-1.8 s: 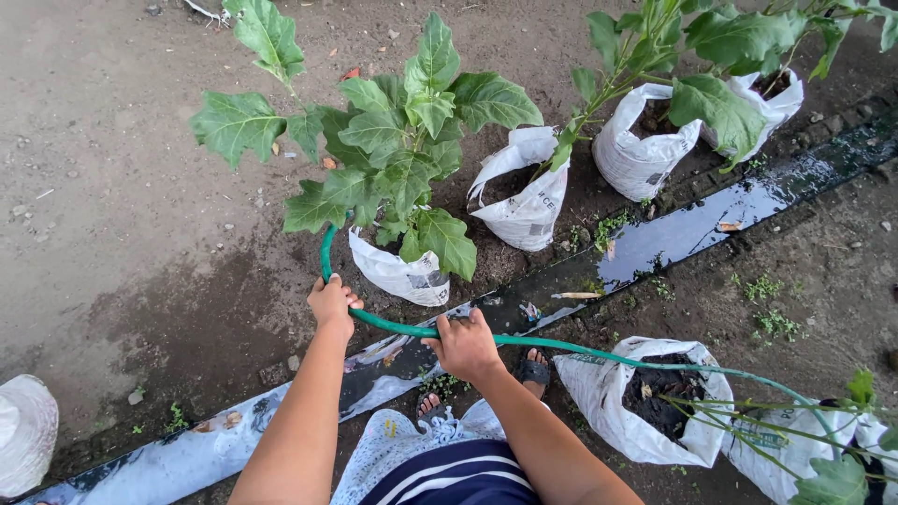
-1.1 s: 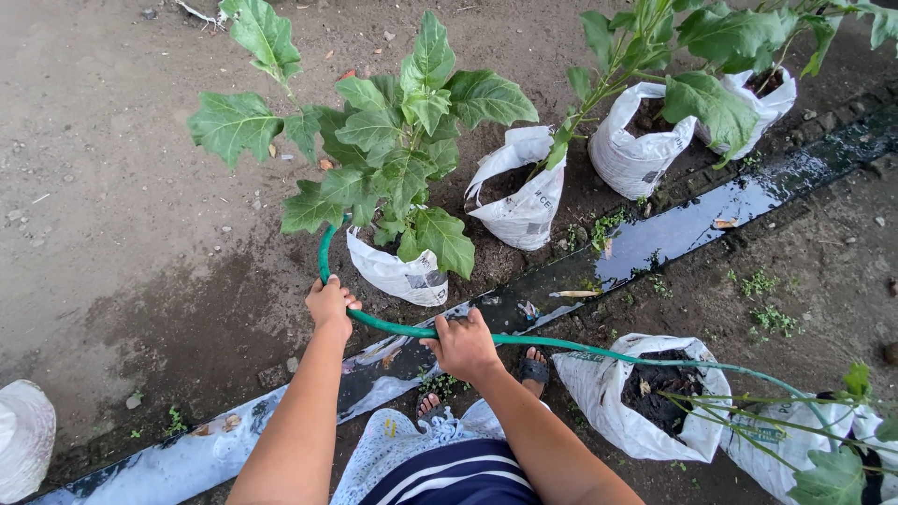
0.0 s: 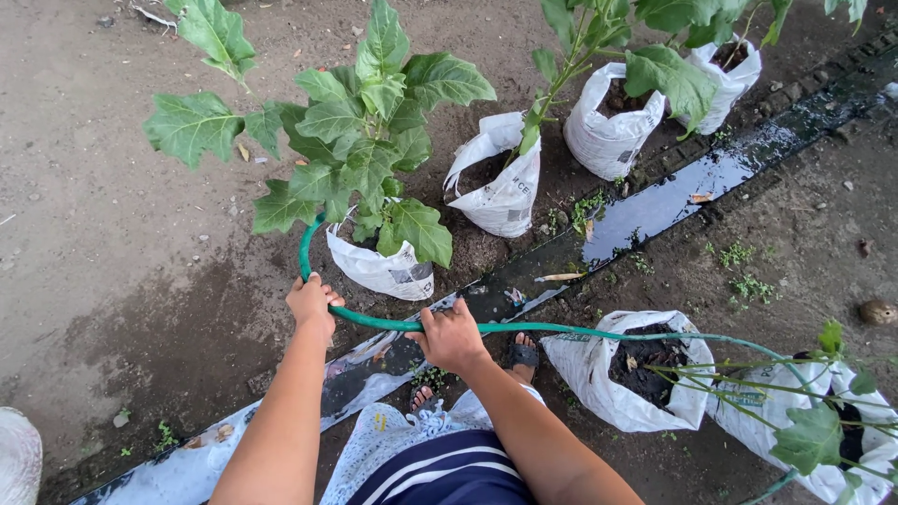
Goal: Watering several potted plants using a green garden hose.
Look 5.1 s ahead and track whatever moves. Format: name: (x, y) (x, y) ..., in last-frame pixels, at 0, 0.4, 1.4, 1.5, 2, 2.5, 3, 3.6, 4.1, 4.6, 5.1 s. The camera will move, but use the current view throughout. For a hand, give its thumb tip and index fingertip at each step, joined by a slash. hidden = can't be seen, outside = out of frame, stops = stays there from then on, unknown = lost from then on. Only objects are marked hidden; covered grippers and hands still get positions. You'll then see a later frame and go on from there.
green garden hose: (386, 323) (386, 322) (387, 323) (387, 322) (396, 311) (427, 258) (449, 223) (455, 210) (455, 206) stops
left hand: (316, 274)/(314, 279) (316, 274)/(315, 278) (322, 273)/(320, 277) (323, 272)/(321, 276) (340, 239)/(336, 236) (403, 165)/(392, 151) (436, 129)/(429, 135) (447, 116)/(440, 126) (455, 110)/(446, 117) (458, 108)/(452, 117) (458, 105)/(452, 112)
right hand: (410, 334)/(432, 325) (411, 334)/(431, 323) (412, 334)/(434, 325) (412, 333)/(434, 325) (415, 325)/(436, 318) (435, 274)/(452, 271) (456, 241)/(475, 255) (459, 229)/(475, 245) (456, 224)/(472, 243) stops

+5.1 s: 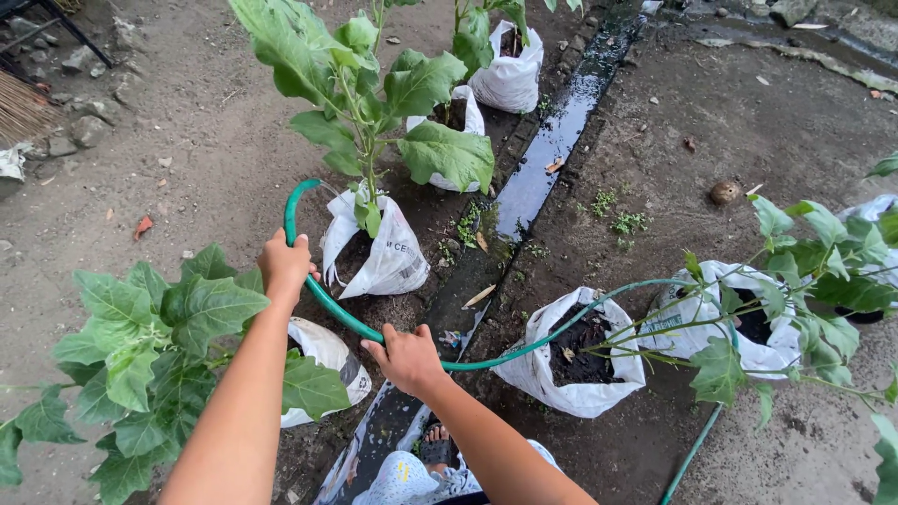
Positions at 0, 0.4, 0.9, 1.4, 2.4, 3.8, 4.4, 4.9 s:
green garden hose: (352, 324) (354, 323) (355, 323) (357, 335) (493, 310) (611, 283) outside outside
left hand: (304, 235)/(302, 243) (304, 236)/(302, 244) (306, 237)/(304, 245) (320, 234)/(318, 238) (600, 271)/(603, 255) (487, 281)/(486, 287) outside outside
right hand: (364, 344)/(390, 347) (365, 342)/(391, 346) (367, 343)/(393, 346) (365, 356)/(390, 355) (461, 331)/(463, 322) (670, 277)/(674, 272) outside outside

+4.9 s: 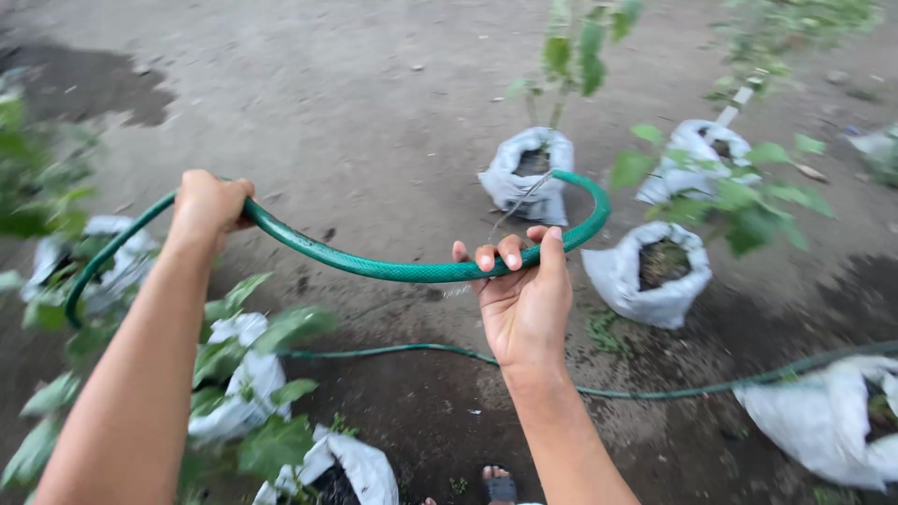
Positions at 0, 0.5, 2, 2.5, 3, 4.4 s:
green garden hose: (372, 268) (511, 200) (612, 149) hidden hidden (576, 154)
left hand: (250, 187)/(241, 202) (441, 158)/(434, 168) (569, 146)/(572, 149) (575, 134)/(577, 136) (575, 127)/(586, 139) (594, 116)/(588, 111)
right hand: (556, 229)/(530, 236) (703, 125)/(676, 136) (614, 164)/(604, 171) unknown

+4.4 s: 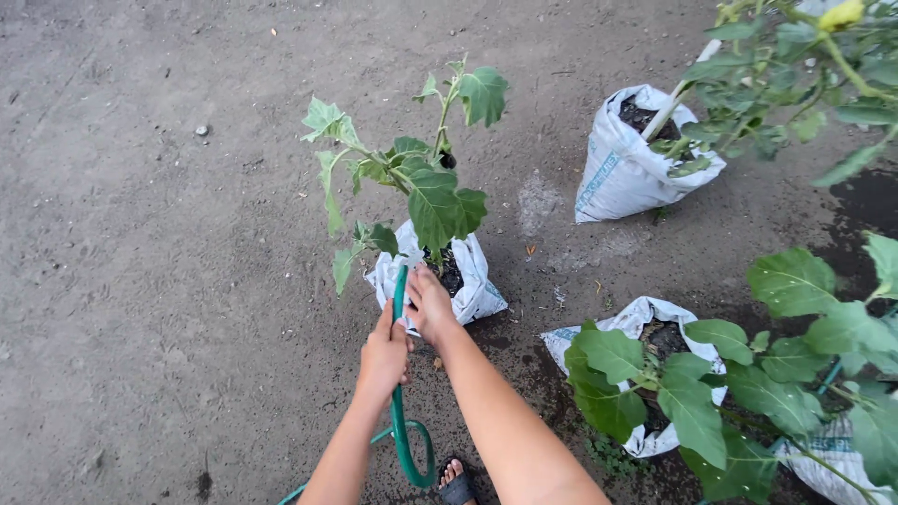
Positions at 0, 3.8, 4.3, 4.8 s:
green garden hose: (400, 435) (391, 475) (385, 442) (402, 426)
left hand: (402, 325)/(392, 299) (398, 350)/(390, 323) (401, 346)/(390, 318) (424, 338)/(415, 320)

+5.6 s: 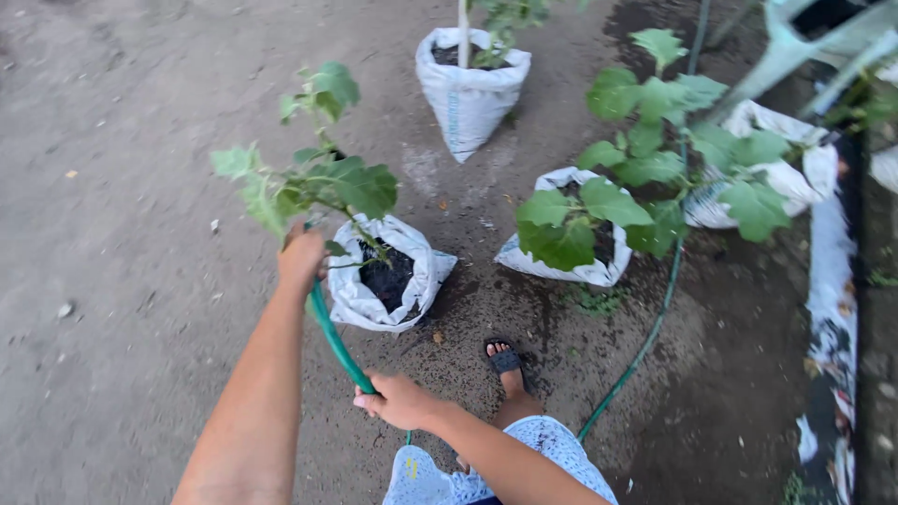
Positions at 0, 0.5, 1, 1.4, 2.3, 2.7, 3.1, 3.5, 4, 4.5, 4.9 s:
green garden hose: (338, 348) (424, 300) (526, 230) (539, 186) (584, 171) (610, 166) (634, 167) (636, 167) (635, 165) (635, 162) (639, 158)
left hand: (315, 230)/(314, 221) (452, 177)/(453, 161) (656, 138)/(671, 119) (668, 106)/(680, 98) (667, 80)/(667, 84) (676, 61)/(684, 70) (690, 49)/(689, 58) (688, 50)/(682, 53) (684, 51)/(676, 54) (683, 52)/(673, 50) (691, 47)/(682, 46)
right hand: (356, 397)/(362, 393) (433, 354)/(442, 344) (495, 273)/(503, 276) (505, 242)/(512, 245) (611, 261)/(601, 260) (663, 255)/(659, 262) (704, 253)/(698, 258) (711, 256)/(700, 259) (713, 255)/(700, 256) (707, 253)/(692, 255) (704, 250)/(689, 254)

